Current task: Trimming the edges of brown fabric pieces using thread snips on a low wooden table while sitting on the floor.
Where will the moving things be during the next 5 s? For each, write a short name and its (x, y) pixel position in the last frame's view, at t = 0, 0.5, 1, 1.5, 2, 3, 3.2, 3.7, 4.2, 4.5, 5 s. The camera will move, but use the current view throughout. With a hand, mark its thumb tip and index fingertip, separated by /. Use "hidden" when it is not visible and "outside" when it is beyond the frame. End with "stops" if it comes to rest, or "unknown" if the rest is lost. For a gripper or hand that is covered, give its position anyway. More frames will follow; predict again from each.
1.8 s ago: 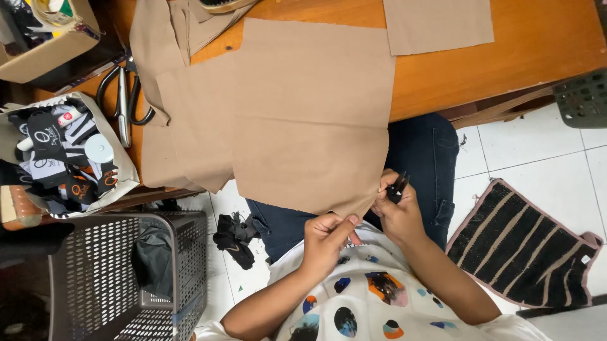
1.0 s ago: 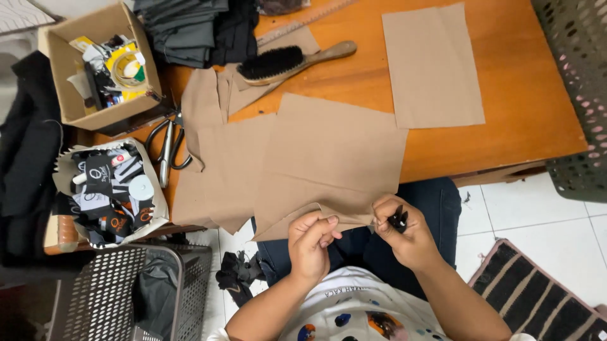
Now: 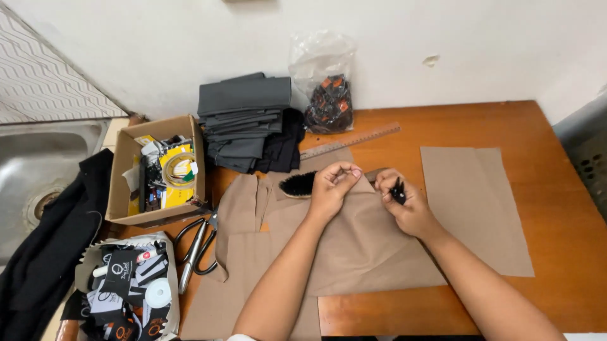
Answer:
large brown fabric piece: (366, 246) (369, 243) (371, 244) (376, 250) (378, 250) (381, 256) (379, 257) (374, 252) stops
black thread snips: (398, 191) (411, 189) (415, 188) (418, 182) (414, 184) (418, 191) (426, 182) (429, 181) (414, 183) stops
left hand: (361, 171)/(358, 167) (360, 176)/(363, 179) (363, 179)/(366, 184) (384, 193)/(385, 186) (364, 183)/(368, 193) (366, 184)/(374, 195) (393, 199)/(385, 187) (382, 189)/(378, 183) (380, 185)/(376, 183) (378, 180)/(379, 183) (364, 176)/(372, 186)
right hand: (379, 192)/(382, 198) (390, 192)/(397, 199) (393, 191)/(399, 197) (403, 179)/(406, 184) (399, 182)/(400, 186) (402, 187)/(401, 194) (411, 176)/(410, 180) (429, 166)/(411, 176) (393, 184)/(393, 185) (403, 181)/(403, 188) (402, 176)/(400, 182)

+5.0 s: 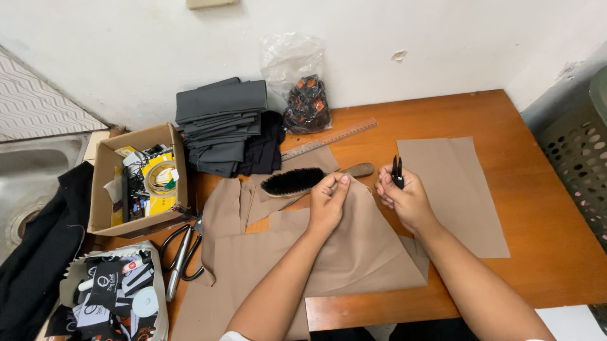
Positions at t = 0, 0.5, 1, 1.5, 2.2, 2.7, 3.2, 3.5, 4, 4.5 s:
large brown fabric piece: (360, 246) (361, 246) (361, 247) (362, 247) (352, 248) (354, 245) (349, 243) (350, 241) (351, 238) (350, 236)
black thread snips: (397, 175) (386, 186) (388, 187) (390, 185) (412, 176) (387, 191) (394, 177) (381, 196) (384, 191) (380, 196)
left hand: (345, 173)/(354, 183) (349, 179)/(355, 187) (343, 179)/(349, 192) (349, 180)/(351, 194) (337, 185)/(343, 194) (354, 185)/(354, 189) (354, 186)/(352, 183) (341, 181)/(341, 180) (333, 176)/(336, 179) (353, 193)/(332, 182)
right hand: (383, 171)/(381, 177) (369, 188)/(370, 192) (369, 179)/(371, 193) (375, 181)/(379, 194) (388, 174)/(391, 175) (362, 197)/(362, 193) (375, 177)/(373, 180) (360, 209)/(362, 195) (365, 206)/(367, 195) (378, 177)/(369, 197)

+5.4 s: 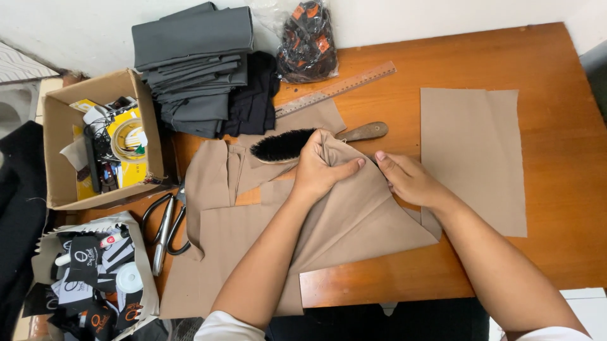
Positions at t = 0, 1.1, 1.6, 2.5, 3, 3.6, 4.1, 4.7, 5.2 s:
left hand: (361, 162)/(340, 146) (362, 162)/(340, 147) (364, 166)/(344, 150) (372, 168)/(350, 152) (371, 168)/(351, 152) (361, 155)/(347, 143) (360, 161)/(342, 147) stops
right hand: (380, 152)/(374, 182) (380, 149)/(372, 177) (385, 154)/(371, 174) (385, 156)/(367, 170) (383, 151)/(372, 180) (382, 151)/(367, 177) (378, 150)/(358, 173) (387, 151)/(371, 172) (385, 153)/(372, 176)

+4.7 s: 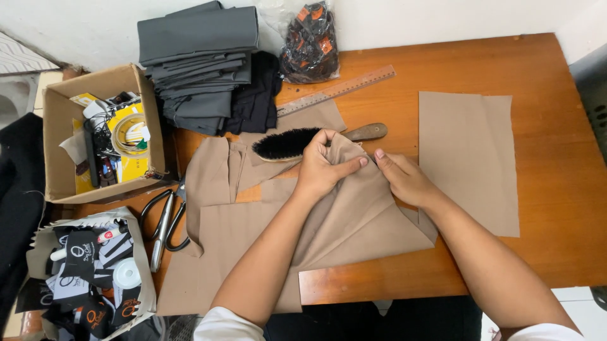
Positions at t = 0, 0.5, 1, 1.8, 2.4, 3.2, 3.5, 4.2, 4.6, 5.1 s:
left hand: (364, 160)/(346, 144) (364, 161)/(347, 143) (365, 159)/(346, 144) (364, 159)/(345, 145) (364, 159)/(345, 146) (366, 159)/(354, 153) (367, 160)/(358, 153) (366, 164)/(359, 157) stops

